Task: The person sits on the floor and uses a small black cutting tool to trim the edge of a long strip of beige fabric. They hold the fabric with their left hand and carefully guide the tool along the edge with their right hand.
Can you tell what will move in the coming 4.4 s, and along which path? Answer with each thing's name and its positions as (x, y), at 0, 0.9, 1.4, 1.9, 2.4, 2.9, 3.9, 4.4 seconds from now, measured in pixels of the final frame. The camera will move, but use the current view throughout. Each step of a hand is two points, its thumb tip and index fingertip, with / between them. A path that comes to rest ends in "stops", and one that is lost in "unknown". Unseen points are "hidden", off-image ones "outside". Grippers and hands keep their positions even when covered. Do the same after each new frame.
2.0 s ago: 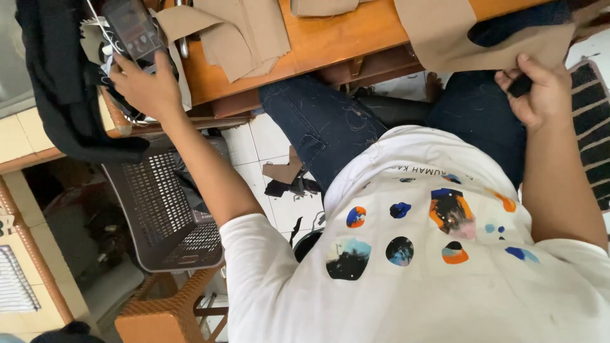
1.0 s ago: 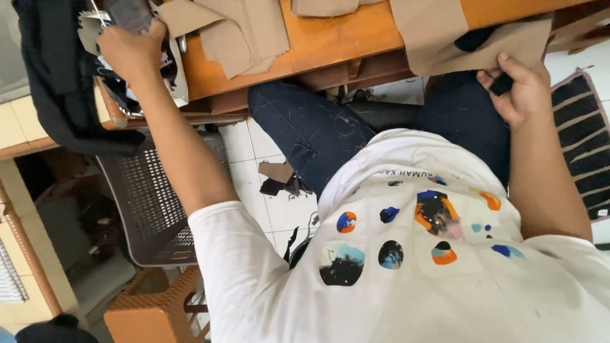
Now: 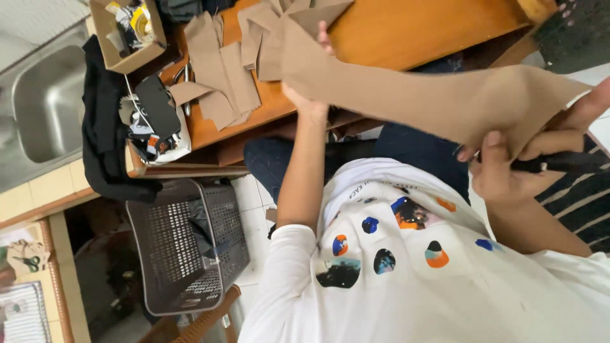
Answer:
long beige fabric strip: (391, 95) outside (354, 32) (353, 94) (343, 102) (336, 131) (326, 134) (323, 129)
black thread snips: (562, 163) (404, 98) (402, 117) (411, 155) (417, 141) (461, 134) (428, 145) (397, 144)
left hand: (318, 104)/(319, 99) outside (361, 83)/(374, 81) (345, 96)/(356, 90) (305, 100)/(342, 86) (344, 163)/(357, 107) (335, 175)/(349, 136) (334, 187)/(345, 160)
right hand: (498, 138)/(525, 118) (382, 92)/(398, 97) (383, 114)/(397, 121) (395, 144)/(404, 151) (376, 154)/(413, 155) (426, 127)/(440, 146) (386, 155)/(418, 165) (358, 169)/(395, 165)

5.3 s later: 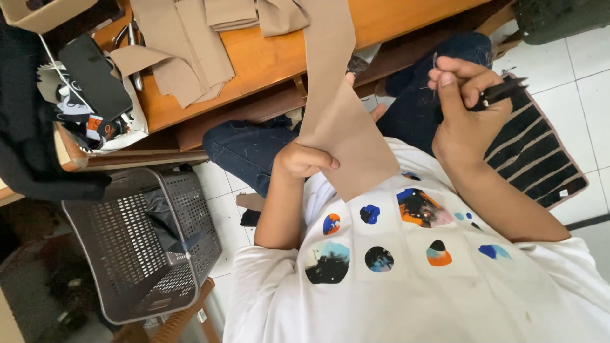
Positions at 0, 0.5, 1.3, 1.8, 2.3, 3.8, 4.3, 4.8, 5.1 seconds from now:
long beige fabric strip: (332, 100) (338, 96) (328, 103) (330, 92) (326, 87) (325, 91) (328, 86) (328, 85) (337, 85)
black thread snips: (496, 94) (450, 91) (484, 89) (431, 116) (431, 119) (449, 94) (448, 92) (473, 85) (434, 96)
left hand: (340, 163)/(347, 75) (346, 170)/(362, 123) (339, 163)/(334, 74) (338, 122)/(350, 97) (340, 116)/(329, 87) (358, 129)/(337, 94) (359, 131)/(348, 100) (361, 135)/(346, 97) (368, 140)/(357, 100)
right hand: (448, 72)/(462, 103) (387, 106)/(435, 116) (450, 94)/(446, 104) (384, 140)/(426, 142) (386, 138)/(425, 140) (399, 102)/(440, 118) (398, 103)/(437, 117) (423, 82)/(457, 107) (378, 118)/(427, 120)

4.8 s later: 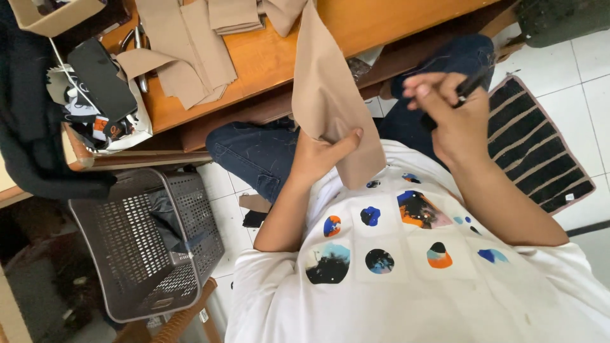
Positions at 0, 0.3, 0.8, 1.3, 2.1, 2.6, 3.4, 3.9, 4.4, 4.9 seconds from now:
long beige fabric strip: (325, 88) (334, 88) (325, 91) (329, 92) (324, 97) (305, 93) (334, 97) (311, 92) stops
black thread snips: (468, 88) (429, 99) (449, 96) (433, 104) (441, 108) (488, 94) (436, 119) (419, 126) (421, 117) (426, 114)
left hand: (358, 137)/(344, 100) (365, 142)/(354, 103) (355, 139)/(345, 103) (360, 137)/(351, 105) (372, 139)/(357, 118) (356, 125)/(341, 107) (354, 144)/(338, 77) (350, 124)/(331, 72) (365, 136)/(356, 99) (367, 133)/(361, 103)
right hand: (418, 85)/(452, 109) (375, 120)/(422, 122) (400, 106)/(439, 122) (382, 116)/(424, 127) (391, 120)/(431, 131) (433, 92)/(466, 118) (386, 137)/(428, 144) (378, 150)/(418, 148) (374, 136)/(417, 139) (374, 132)/(422, 134)

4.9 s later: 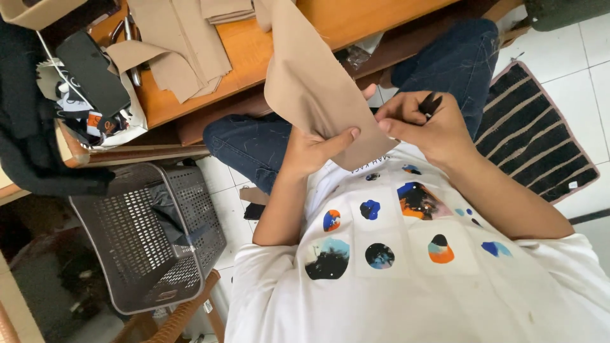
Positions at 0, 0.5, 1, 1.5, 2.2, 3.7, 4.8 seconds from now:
long beige fabric strip: (311, 84) (307, 83) (306, 84) (306, 84) (308, 86) (311, 90) (326, 93)
black thread snips: (429, 106) (413, 130) (390, 128) (389, 129) (389, 131) (392, 124) (414, 120)
left hand: (367, 127)/(361, 96) (363, 124)/(356, 89) (365, 124)/(358, 88) (369, 126)/(364, 95) (370, 125)/(367, 98) (372, 123)/(365, 94) (387, 126)/(375, 101)
right hand: (375, 126)/(425, 128) (425, 107)/(405, 133) (400, 112)/(392, 146) (398, 117)/(397, 149) (396, 119)/(403, 153) (398, 112)/(406, 150) (381, 125)/(384, 124)

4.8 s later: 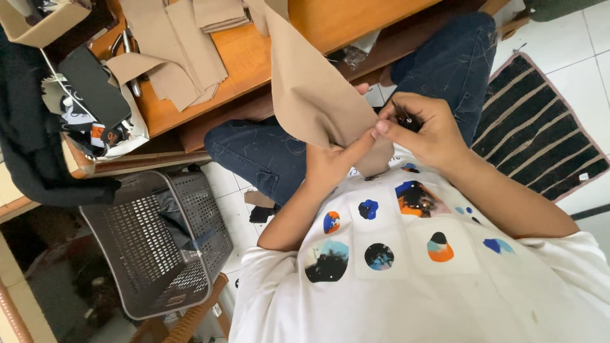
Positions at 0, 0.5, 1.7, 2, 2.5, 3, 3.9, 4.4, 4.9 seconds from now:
long beige fabric strip: (316, 95) (318, 97) (317, 92) (313, 90) (305, 92) (330, 98) (329, 100) (327, 101) (323, 102)
black thread snips: (406, 118) (405, 114) (417, 116) (416, 109) (405, 123) (412, 119) (413, 123) (419, 113) (415, 112)
left hand: (378, 126)/(365, 102) (378, 122)/(362, 101) (380, 123)/(359, 95) (369, 121)/(353, 87) (348, 111)/(343, 86) (315, 123)/(365, 77) (375, 136)/(356, 88) (374, 126)/(361, 100) (372, 132)/(363, 118)
right hand: (373, 125)/(377, 124) (374, 120)/(377, 117) (402, 113)/(400, 127) (390, 114)/(389, 126) (379, 134)/(378, 123) (378, 134)/(385, 119) (381, 129)/(386, 119) (388, 123)/(393, 116) (390, 120)/(390, 117)

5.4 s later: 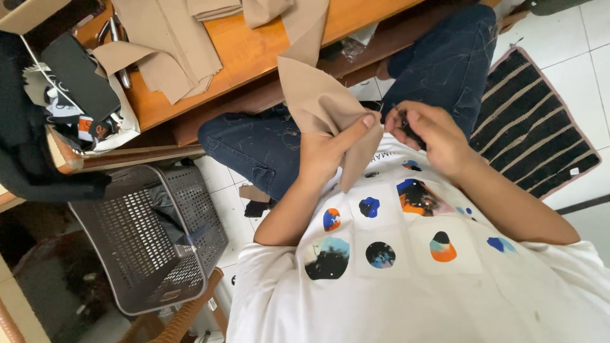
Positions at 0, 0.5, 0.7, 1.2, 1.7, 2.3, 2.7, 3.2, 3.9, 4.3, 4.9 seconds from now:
black thread snips: (410, 131) (388, 125) (386, 124) (384, 123) (384, 124) (384, 124) (383, 125) (385, 123) (385, 125) (416, 115) (431, 108)
left hand: (370, 121)/(362, 111) (372, 124)/(357, 111) (372, 125)/(354, 111) (370, 126)/(352, 109) (370, 127)/(353, 112) (371, 126)/(354, 111) (374, 124)/(358, 109) (380, 123)/(364, 109) (373, 128)/(360, 108) (343, 102)/(337, 86) (382, 159)/(381, 96)
right hand: (409, 112)/(388, 129) (396, 112)/(394, 146) (394, 114)/(394, 145) (393, 117)/(390, 145) (392, 116)/(390, 146) (392, 115)/(391, 147) (390, 115)/(396, 147) (394, 115)/(400, 143) (390, 114)/(393, 148) (391, 120)/(388, 118) (396, 103)/(396, 104)

